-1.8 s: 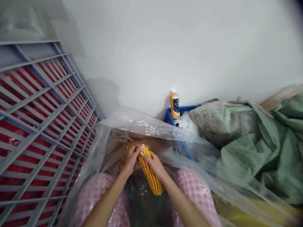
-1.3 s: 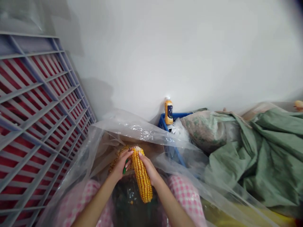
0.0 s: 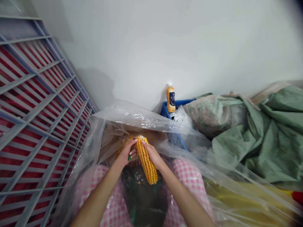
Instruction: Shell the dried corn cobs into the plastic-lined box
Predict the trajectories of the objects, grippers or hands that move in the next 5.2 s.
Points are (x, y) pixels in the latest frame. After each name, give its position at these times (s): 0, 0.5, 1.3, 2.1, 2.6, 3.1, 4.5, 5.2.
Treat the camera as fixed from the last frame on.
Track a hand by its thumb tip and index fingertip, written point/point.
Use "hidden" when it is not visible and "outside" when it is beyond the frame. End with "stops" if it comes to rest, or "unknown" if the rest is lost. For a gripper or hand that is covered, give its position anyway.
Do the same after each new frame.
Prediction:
yellow dried corn cob: (147, 160) (147, 161) (147, 161) (145, 160) (146, 157) (147, 150) (147, 151) (151, 155)
right hand: (144, 142)/(137, 145) (143, 143)/(137, 146) (144, 143)/(137, 147) (143, 143)/(137, 146) (146, 140)/(139, 142) (154, 136)/(152, 134) (156, 135)/(151, 140) (169, 133)/(157, 141)

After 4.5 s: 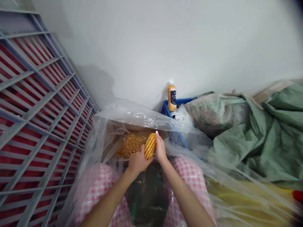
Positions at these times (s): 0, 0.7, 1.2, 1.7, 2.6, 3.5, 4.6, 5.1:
yellow dried corn cob: (149, 150) (152, 153) (153, 155) (151, 153) (149, 152) (150, 156) (150, 156) (148, 154)
left hand: (153, 156)/(145, 149) (153, 160)/(148, 147) (155, 162)/(148, 150) (153, 160)/(146, 148) (152, 158)/(144, 146) (152, 164)/(147, 151) stops
right hand: (157, 133)/(153, 138) (170, 132)/(158, 139) (170, 131)/(161, 139) (170, 131)/(159, 136) (172, 130)/(157, 137) (162, 132)/(156, 142) (163, 132)/(156, 140) (169, 130)/(161, 137)

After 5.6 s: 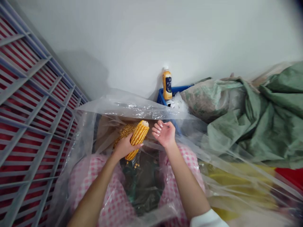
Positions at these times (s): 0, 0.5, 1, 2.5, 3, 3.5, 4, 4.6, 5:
yellow dried corn cob: (137, 141) (138, 141) (138, 140) (145, 143) (144, 147) (145, 145) (144, 147) (143, 149) (143, 143)
left hand: (142, 144)/(136, 137) (142, 145)/(137, 136) (142, 145)/(135, 135) (147, 149)/(141, 136) (148, 155)/(144, 140) (147, 154)/(143, 139) (145, 155)/(142, 139) (146, 158)/(144, 141) (145, 151)/(141, 136)
right hand: (164, 125)/(164, 128) (162, 125)/(162, 128) (160, 121)/(157, 126) (160, 121)/(151, 129) (161, 119)/(150, 128) (164, 119)/(153, 130) (163, 120)/(152, 131) (166, 119)/(153, 130) (166, 117)/(154, 123)

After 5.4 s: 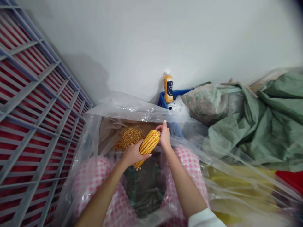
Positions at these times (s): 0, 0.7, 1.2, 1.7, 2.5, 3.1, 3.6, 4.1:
yellow dried corn cob: (147, 148) (148, 151) (147, 152) (145, 154) (144, 155) (143, 151) (139, 144) (133, 139)
left hand: (150, 155)/(145, 141) (151, 158)/(148, 144) (151, 158)/(150, 145) (149, 159)/(149, 146) (149, 158)/(151, 147) (144, 153)/(148, 146) (138, 138)/(145, 144) (133, 136)/(141, 138)
right hand: (165, 121)/(155, 132) (174, 119)/(164, 124) unknown

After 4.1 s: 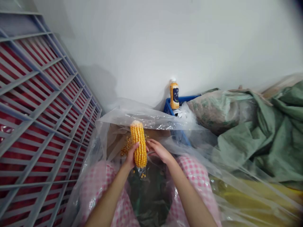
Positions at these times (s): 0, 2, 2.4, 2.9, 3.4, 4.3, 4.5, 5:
yellow dried corn cob: (139, 145) (138, 144) (140, 147) (140, 154) (134, 155) (126, 162) stops
small green-handled metal pick: hidden (144, 151) (153, 139) (157, 146) (150, 149) (141, 156) stops
left hand: (140, 142)/(147, 144) (132, 139)/(144, 141) (138, 141)/(143, 143) (144, 148)/(142, 144) (142, 148)/(141, 143) (137, 156)/(137, 150) (138, 155)/(137, 151) (136, 151)/(137, 152)
right hand: (148, 141)/(143, 141) (158, 158)/(143, 152) (156, 140)/(154, 140) (157, 146)/(155, 149) (152, 149)/(151, 151) (142, 155)/(140, 160) (144, 158)/(142, 158) (143, 157)/(142, 160)

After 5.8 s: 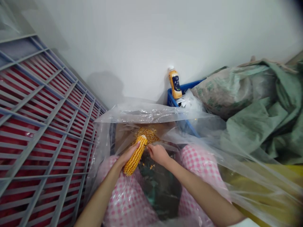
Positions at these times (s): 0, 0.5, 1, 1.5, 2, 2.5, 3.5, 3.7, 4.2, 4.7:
yellow dried corn cob: (135, 155) (136, 155) (136, 151) (136, 152) (136, 152) (141, 161) (136, 150) (137, 150) (138, 151) (140, 155)
small green-handled metal pick: (147, 146) (147, 145) (146, 141) (147, 141) (146, 141) (149, 134) (146, 140) (148, 138) (151, 138) (152, 144)
left hand: (140, 143)/(143, 147) (136, 139)/(145, 149) (135, 137)/(144, 147) (136, 138)/(144, 148) (135, 138)/(145, 147) (147, 146)/(151, 150) (134, 137)/(142, 144) (136, 138)/(143, 143) (139, 140)/(143, 141) (145, 145)/(146, 145)
right hand: (148, 148)/(149, 149) (148, 146)/(147, 151) (146, 141)/(144, 147) (147, 142)/(147, 147) (146, 142)/(146, 146) (148, 135)/(148, 139) (146, 140)/(145, 143) (148, 139)/(148, 140) (151, 139)/(152, 141) (153, 144)/(154, 147)

